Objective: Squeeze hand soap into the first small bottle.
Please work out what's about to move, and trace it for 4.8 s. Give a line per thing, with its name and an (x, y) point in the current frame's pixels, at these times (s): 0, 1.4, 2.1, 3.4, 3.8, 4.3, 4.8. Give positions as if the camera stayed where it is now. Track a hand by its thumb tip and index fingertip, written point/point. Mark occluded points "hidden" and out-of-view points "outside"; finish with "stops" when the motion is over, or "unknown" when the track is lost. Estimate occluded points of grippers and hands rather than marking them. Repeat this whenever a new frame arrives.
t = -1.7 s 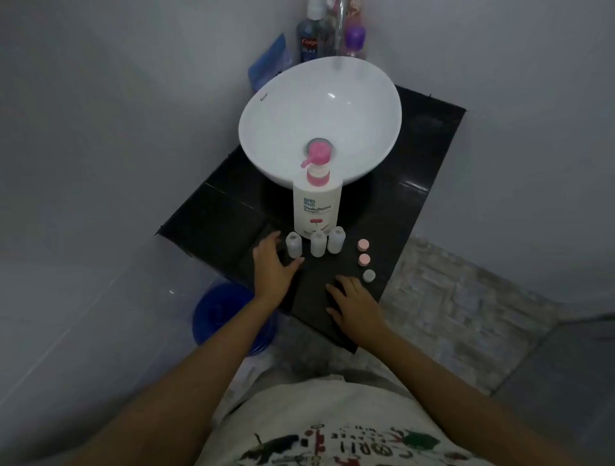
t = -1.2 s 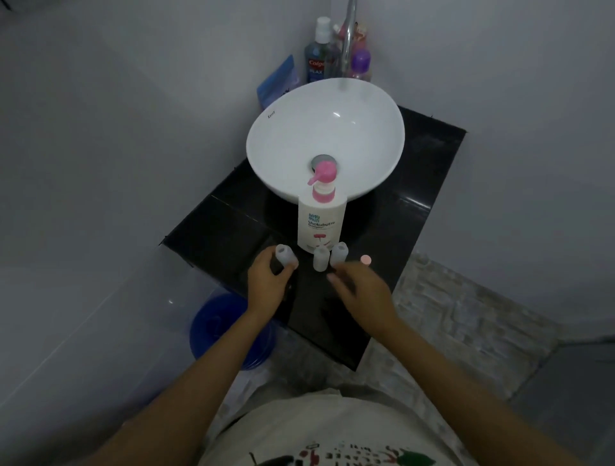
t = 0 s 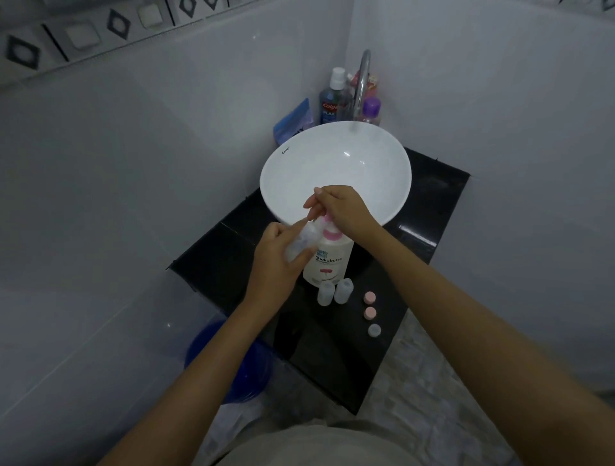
small translucent plastic bottle: (304, 241) (297, 241) (296, 233) (296, 240) (296, 235) stops
left hand: (313, 243)/(304, 213) (306, 243)/(303, 226) (306, 235)/(303, 217) (305, 241)/(302, 225) (305, 236)/(303, 220) (305, 236)/(302, 219) (305, 233)/(303, 215)

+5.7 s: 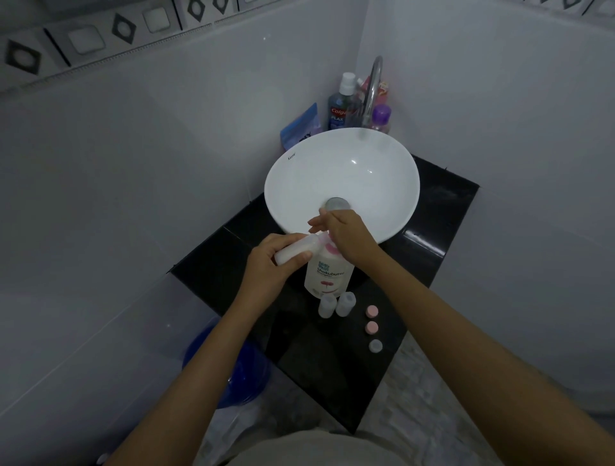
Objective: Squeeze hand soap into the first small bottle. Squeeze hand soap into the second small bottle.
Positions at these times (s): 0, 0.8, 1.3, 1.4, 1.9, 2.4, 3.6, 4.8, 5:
small translucent plastic bottle: (297, 249) (298, 293) (295, 309) (296, 310) hidden hidden (297, 310) stops
small translucent plastic bottle: (328, 306) (328, 306) (328, 306) (328, 306) (328, 306) (315, 284) (304, 251) stops
left hand: (309, 253)/(308, 235) (305, 303)/(302, 284) (301, 320)/(301, 302) (303, 323)/(298, 293) (336, 312)/(318, 301) (322, 290)/(311, 274) (313, 255)/(306, 233) stops

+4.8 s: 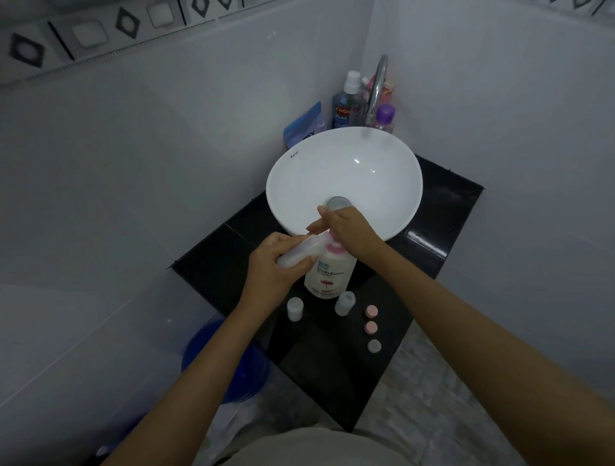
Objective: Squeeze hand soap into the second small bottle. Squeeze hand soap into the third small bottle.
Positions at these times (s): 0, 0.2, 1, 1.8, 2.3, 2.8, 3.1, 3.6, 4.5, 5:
small translucent plastic bottle: (302, 251) (302, 248) (304, 251) (303, 245) (304, 246) (306, 251) (308, 255) (313, 303) hidden hidden
left hand: (314, 255)/(309, 234) (313, 252)/(309, 230) (315, 256)/(311, 236) (316, 249)/(311, 227) (315, 250)/(311, 230) (315, 258)/(312, 237) (316, 262)/(312, 237) (321, 307)/(314, 285) (352, 307)/(340, 283) (347, 303)/(337, 295)

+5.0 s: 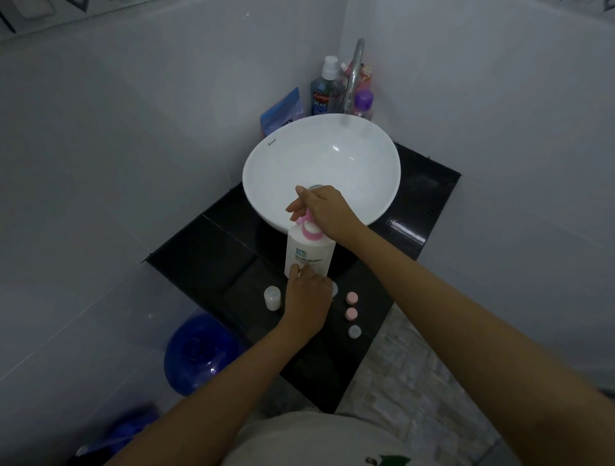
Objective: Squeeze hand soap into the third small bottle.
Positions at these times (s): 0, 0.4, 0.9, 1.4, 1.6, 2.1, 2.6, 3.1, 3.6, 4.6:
small translucent plastic bottle: (333, 289) (331, 288) (278, 243) (277, 235) (278, 237) (276, 236) (278, 233) (277, 234) (277, 233) (276, 228)
left hand: (326, 291)/(317, 283) (338, 294)/(326, 277) (289, 250)/(284, 227) (292, 239)/(285, 219) (292, 241)/(285, 222) (294, 238)/(288, 222) (293, 236)/(288, 222) (293, 237)/(288, 222) (294, 237)/(288, 221) (293, 232)/(288, 217)

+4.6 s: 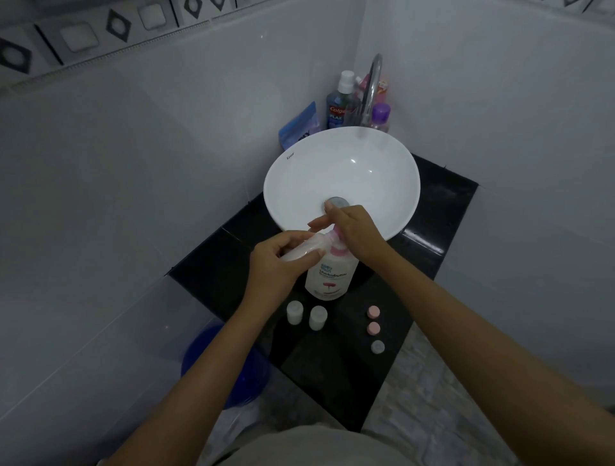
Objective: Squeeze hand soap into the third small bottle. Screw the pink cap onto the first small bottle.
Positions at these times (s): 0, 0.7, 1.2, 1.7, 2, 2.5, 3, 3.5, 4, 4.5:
small translucent plastic bottle: (307, 247) (307, 250) (307, 250) (296, 254) (291, 258) (295, 291) (307, 328) (311, 335) (334, 352) (340, 369)
small pink cap: (374, 312) (374, 312) (374, 312) (374, 312) (374, 312) (374, 312) (366, 310) (356, 307) (364, 329) (370, 343)
left hand: (321, 249)/(315, 233) (320, 252)/(314, 238) (316, 251)/(311, 233) (305, 256)/(300, 235) (298, 261)/(295, 239) (298, 286)/(296, 267) (308, 318)/(307, 301) (314, 324)/(314, 307) (336, 337)/(337, 316) (341, 348)/(343, 325)
right hand: (328, 204)/(311, 225) (327, 209)/(310, 229) (331, 196)/(312, 213) (331, 196)/(315, 212) (329, 195)/(318, 208) (397, 229)/(378, 235) (363, 307)/(376, 307) (357, 310)/(354, 294) (366, 329)/(359, 314) (366, 322)/(367, 342)

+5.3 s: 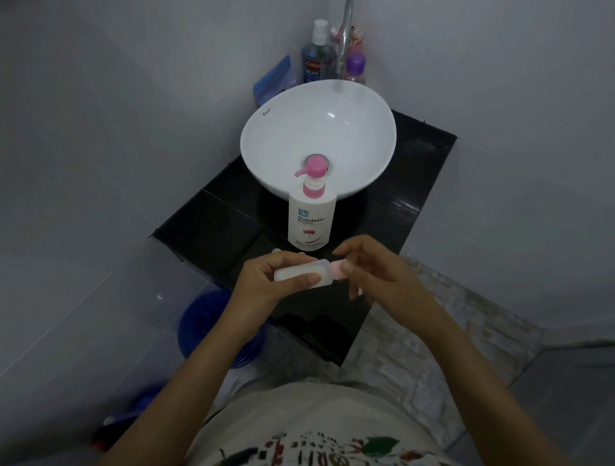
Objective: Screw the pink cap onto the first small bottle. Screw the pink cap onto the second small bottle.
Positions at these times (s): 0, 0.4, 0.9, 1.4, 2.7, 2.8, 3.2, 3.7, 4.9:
small translucent plastic bottle: (299, 260) (299, 260) (299, 260) (299, 260) (283, 249) (283, 249) (297, 255) (304, 260) (308, 265)
small translucent plastic bottle: (304, 274) (302, 273) (305, 277) (327, 265) (321, 262) (321, 262) (321, 262) hidden hidden
small pink cap: (339, 270) (337, 269) (338, 273) (333, 258) (325, 253) (325, 253) (325, 253) hidden hidden
small pink cap: hidden hidden hidden hidden (353, 271) (357, 264) (338, 242) (342, 255) (345, 260)
left hand: (316, 278)/(318, 261) (312, 279)/(315, 259) (320, 289)/(319, 270) (306, 272)/(297, 244) (286, 256)/(277, 230) (283, 253)/(279, 232) (300, 259)/(305, 236) (309, 264)/(315, 246) (313, 270)/(319, 249)
right hand: (339, 263)/(336, 262) (336, 265)/(333, 267) (338, 271)/(334, 273) (332, 261)/(332, 252) (354, 276)/(359, 270) (355, 263)/(358, 263) (339, 247)/(334, 227) (338, 245)/(340, 258) (346, 240)/(341, 262)

